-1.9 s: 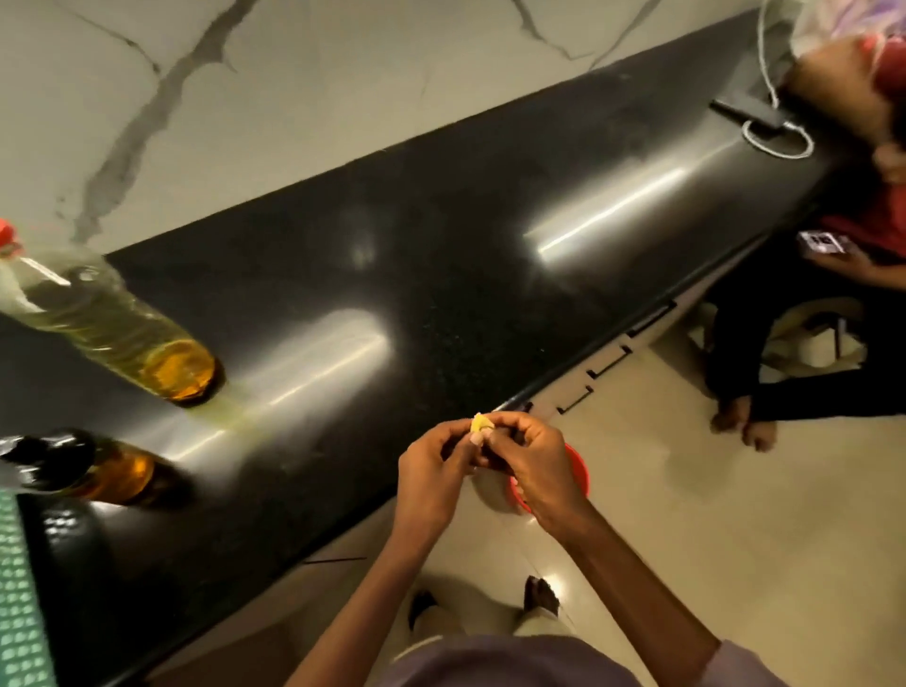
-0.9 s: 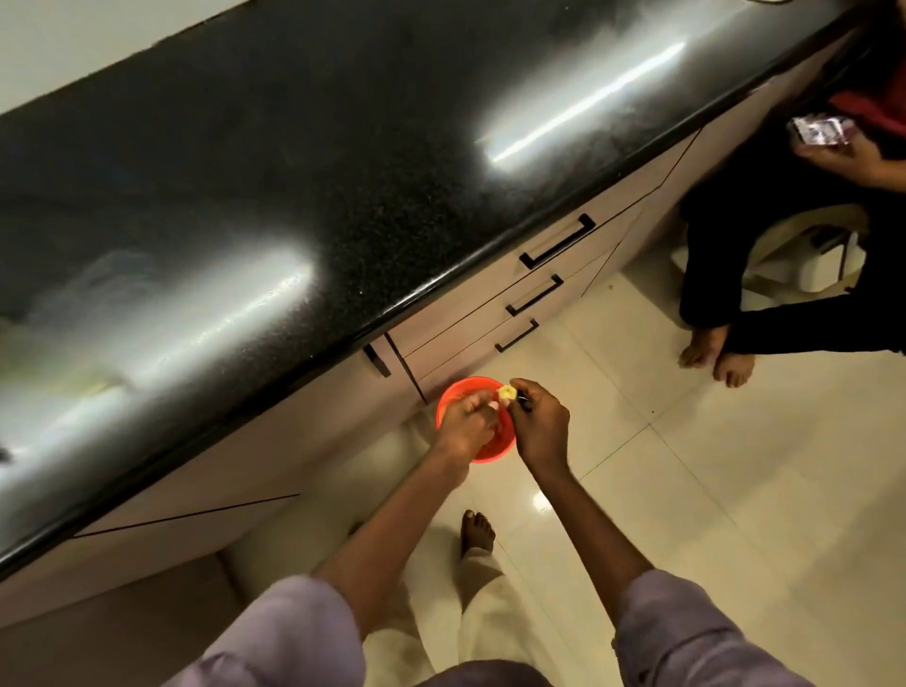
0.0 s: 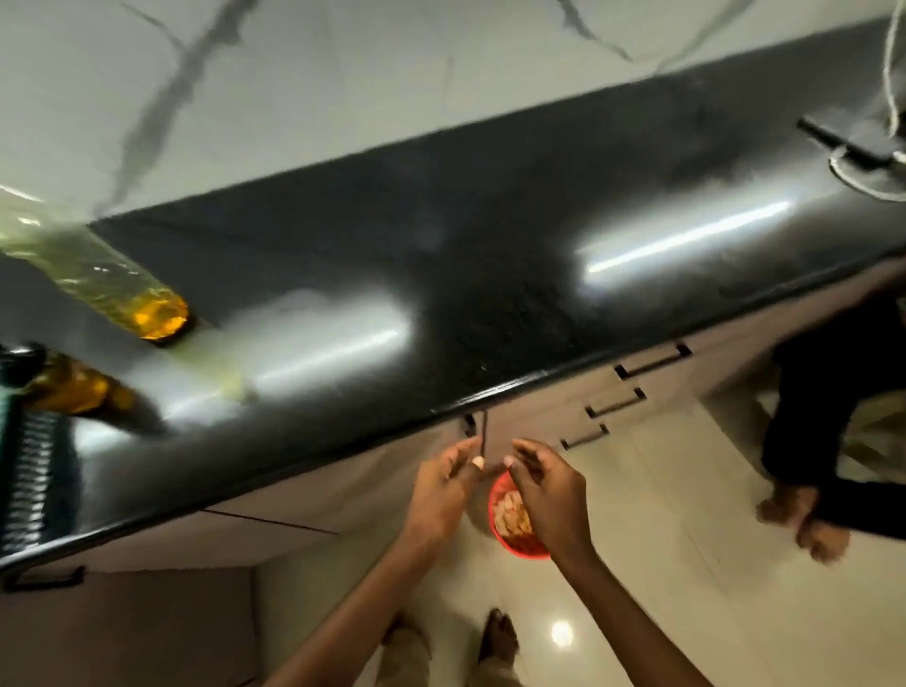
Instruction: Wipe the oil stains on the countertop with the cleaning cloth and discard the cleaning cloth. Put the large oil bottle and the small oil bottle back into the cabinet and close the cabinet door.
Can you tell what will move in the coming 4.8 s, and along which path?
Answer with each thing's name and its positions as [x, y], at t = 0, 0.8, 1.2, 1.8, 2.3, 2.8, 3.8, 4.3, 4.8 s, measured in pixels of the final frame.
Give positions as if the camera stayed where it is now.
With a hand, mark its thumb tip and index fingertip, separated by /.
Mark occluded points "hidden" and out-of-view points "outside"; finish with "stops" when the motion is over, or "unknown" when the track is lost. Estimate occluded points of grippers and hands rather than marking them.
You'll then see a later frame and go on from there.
large clear oil bottle with red cap: [88, 272] [88, 272] [88, 272] [83, 267] [73, 203] [36, 78] hidden hidden hidden
small oil bottle with black cap: [59, 382] [59, 382] [47, 371] [57, 360] [21, 283] outside hidden hidden hidden
left hand: [481, 463]/[488, 444] [47, 400]/outside [70, 374]/[3, 378] [90, 350]/[44, 358] [62, 283]/[13, 284] [7, 146]/outside unknown
right hand: [512, 464]/[515, 446] [66, 365]/[115, 283] [59, 332]/[118, 246] [85, 320]/[113, 265] [78, 279]/[117, 226] [89, 211]/[147, 135] unknown

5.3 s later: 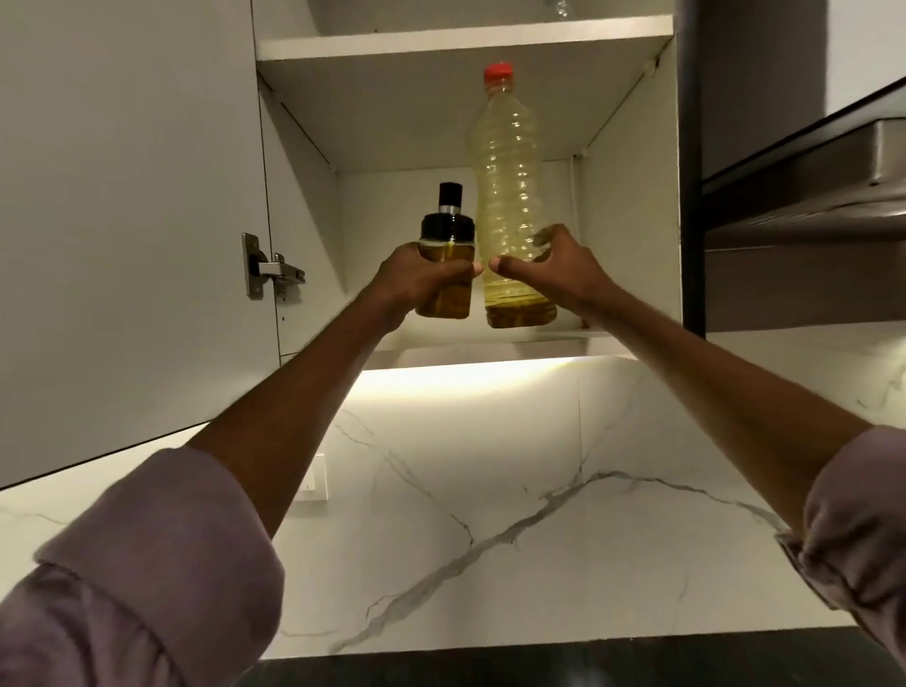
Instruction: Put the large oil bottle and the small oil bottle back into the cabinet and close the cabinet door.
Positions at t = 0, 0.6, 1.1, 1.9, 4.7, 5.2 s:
large clear oil bottle with red cap: [511, 201] [494, 245] [474, 206] [474, 206] hidden hidden
small oil bottle with black cap: [446, 255] [421, 290] [408, 286] [408, 286] hidden hidden
brown cabinet door with paper signs: [130, 220] [130, 220] [130, 220] [130, 220] [446, 145] [441, 166]
left hand: [480, 264]/[464, 253] [448, 300]/[434, 295] [448, 297]/[357, 270] [398, 296]/[285, 109] unknown
right hand: [494, 257]/[531, 238] [477, 277]/[515, 267] [494, 286]/[548, 265] [326, 274]/[408, 178] [632, 258]/[663, 68] [575, 294]/[608, 178]

